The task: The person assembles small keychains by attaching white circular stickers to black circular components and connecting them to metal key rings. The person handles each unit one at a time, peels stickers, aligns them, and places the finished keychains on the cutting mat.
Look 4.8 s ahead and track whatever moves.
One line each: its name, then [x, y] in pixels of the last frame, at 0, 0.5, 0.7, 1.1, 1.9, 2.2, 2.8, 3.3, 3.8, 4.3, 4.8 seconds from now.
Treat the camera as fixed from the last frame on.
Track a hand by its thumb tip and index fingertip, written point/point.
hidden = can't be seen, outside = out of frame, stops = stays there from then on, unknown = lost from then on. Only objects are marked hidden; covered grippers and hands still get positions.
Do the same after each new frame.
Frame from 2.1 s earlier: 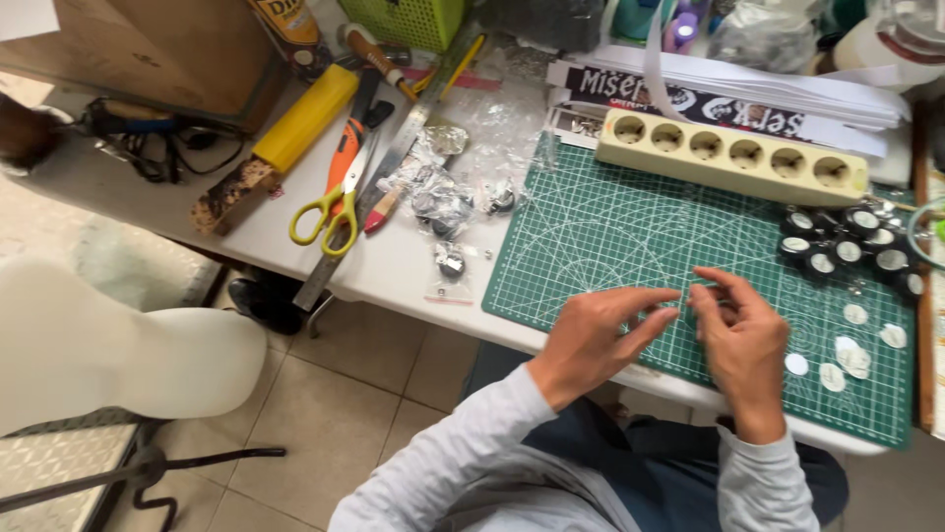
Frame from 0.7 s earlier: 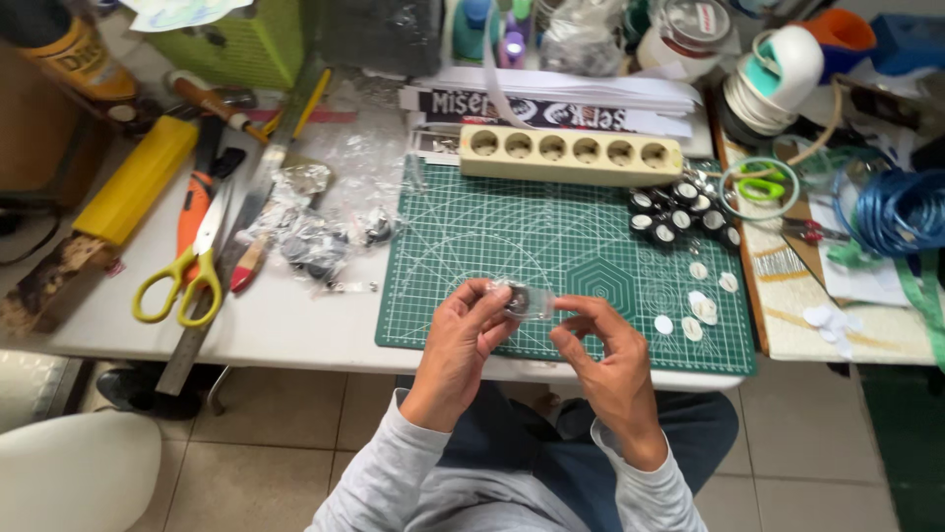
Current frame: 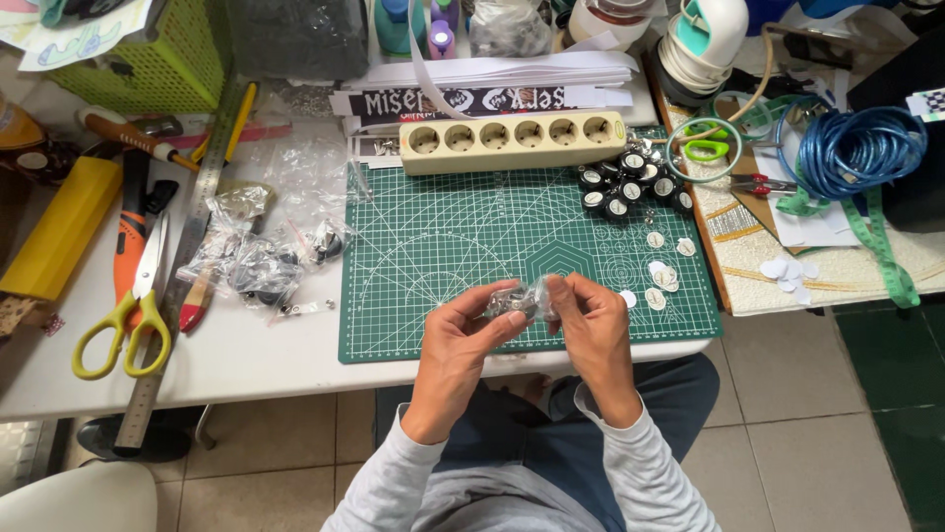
small clear plastic bag: [520, 301] [504, 298] [504, 297] [514, 296] [513, 307] [460, 296] [291, 323] [263, 322] stops
black round keychain reel with strap: [512, 303] [495, 299] [495, 299] [508, 300] [522, 306] [541, 288] [552, 278] [528, 317] [534, 319] [540, 315] [530, 320]
left hand: [516, 317]/[512, 277] [492, 308]/[491, 279] [491, 308]/[491, 282] [492, 307]/[495, 279] [496, 318]/[502, 299] [428, 293]/[440, 273] [349, 295]/[346, 280] [505, 300]/[531, 303] [516, 305]/[535, 289] [539, 338]/[540, 300] [516, 312]/[528, 296]
right hand: [553, 279]/[546, 309] [540, 307]/[530, 294] [538, 310]/[528, 299] [544, 308]/[534, 293] [534, 316]/[523, 305] [556, 296]/[544, 280] [566, 287]/[555, 271] [545, 338]/[534, 308] [545, 346]/[539, 296] [543, 324]/[545, 311] [541, 332]/[533, 308]

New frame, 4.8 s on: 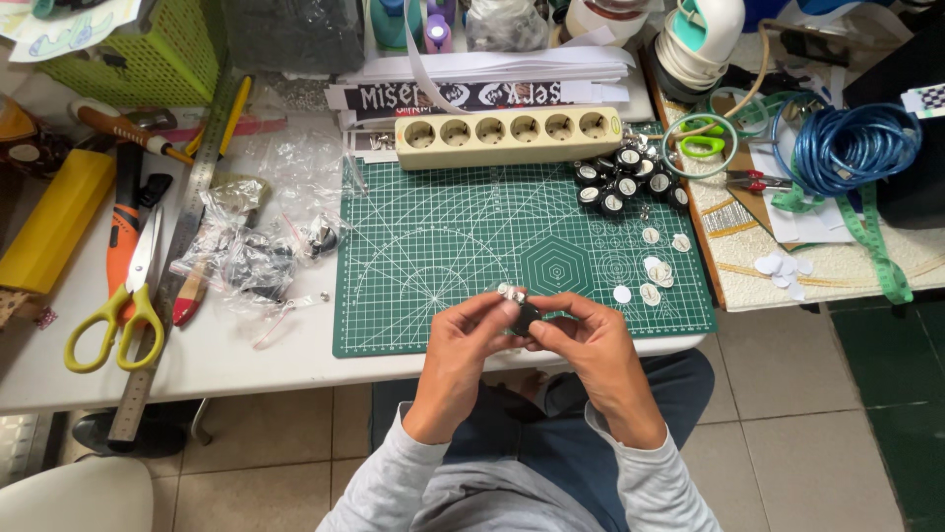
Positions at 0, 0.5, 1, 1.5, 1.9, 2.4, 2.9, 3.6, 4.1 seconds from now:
black round keychain reel with strap: [524, 315] [516, 353] [524, 267] [505, 247] [505, 235] [512, 237] stops
left hand: [511, 307]/[523, 291] [496, 307]/[509, 317] [514, 223]/[528, 216] [495, 189]/[497, 183] [504, 208]/[502, 199] [482, 180]/[475, 162] [497, 252]/[484, 219] [498, 255]/[491, 222] unknown
right hand: [536, 327]/[528, 303] [527, 376]/[521, 333] [527, 295]/[534, 258] [510, 275]/[513, 241] [509, 265]/[516, 231] [513, 265]/[519, 226] [516, 265]/[524, 224] [517, 266]/[521, 234] [517, 267]/[523, 236]

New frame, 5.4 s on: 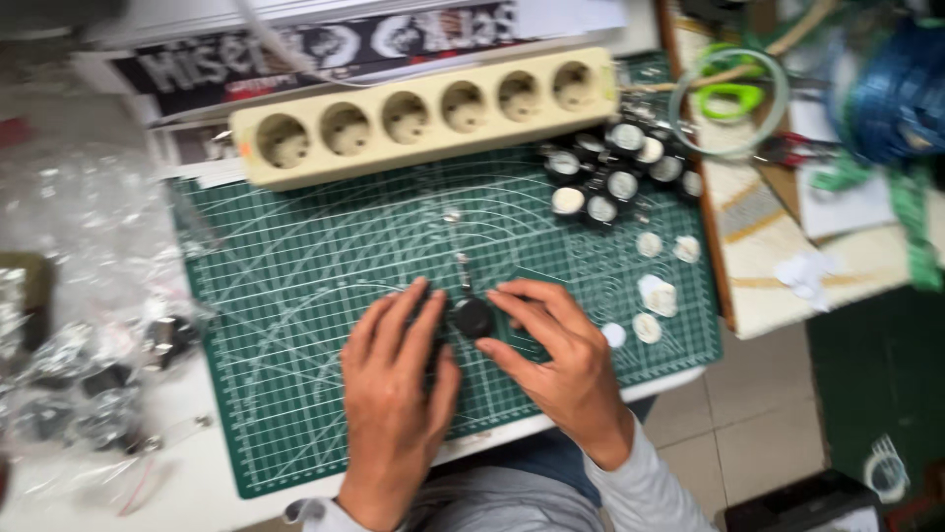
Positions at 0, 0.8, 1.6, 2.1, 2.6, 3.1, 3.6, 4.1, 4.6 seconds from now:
white round printed sticker: [660, 300] [685, 311] [688, 347] [604, 410] [591, 410] [586, 403] [596, 392] [671, 290] [698, 281]
left hand: [445, 347]/[437, 293] [436, 347]/[436, 294] [505, 387]/[508, 355] [605, 423]/[604, 391] [583, 417]/[590, 390] [582, 412]/[589, 389] [582, 426]/[578, 391] [557, 415]/[552, 386] [555, 409]/[551, 385]
right hand: [485, 345]/[495, 295] [682, 322]/[697, 294] [683, 349]/[692, 326] [611, 405]/[605, 383] [607, 403]/[593, 383] [605, 398]/[589, 380] [612, 396]/[605, 372] [692, 310]/[700, 284] [657, 350]/[674, 316]

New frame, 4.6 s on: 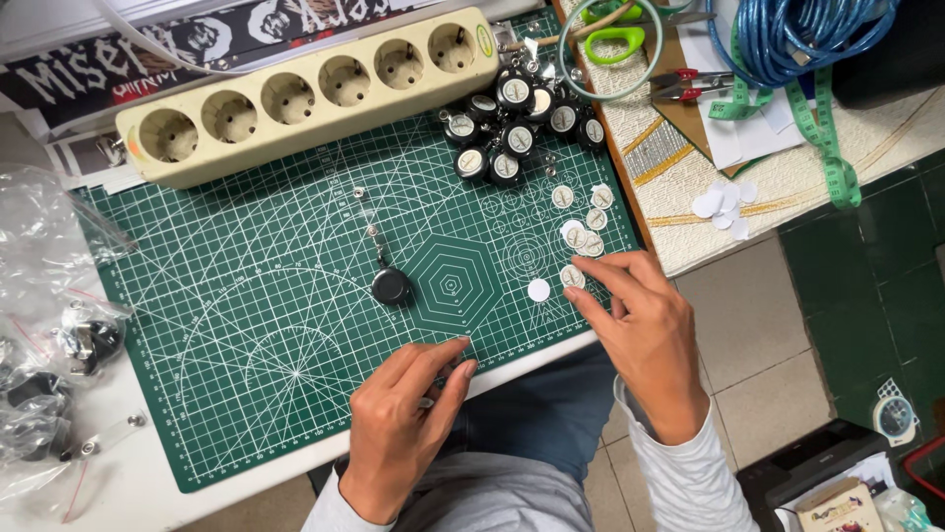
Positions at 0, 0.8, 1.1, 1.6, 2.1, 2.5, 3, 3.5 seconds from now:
white round printed sticker: [573, 276] [610, 306] [526, 335] [502, 342] [498, 343] [497, 354] [497, 347] [493, 344]
left hand: [472, 363]/[464, 340] [477, 361]/[469, 337] [505, 357]/[506, 329] [494, 355]/[495, 330] [496, 361]/[487, 341] [495, 369]/[486, 349] stops
right hand: [567, 294]/[576, 259] [616, 306]/[616, 289] [542, 335]/[532, 319] [526, 339]/[509, 329] [513, 352]/[505, 338] [509, 359]/[502, 347] stops

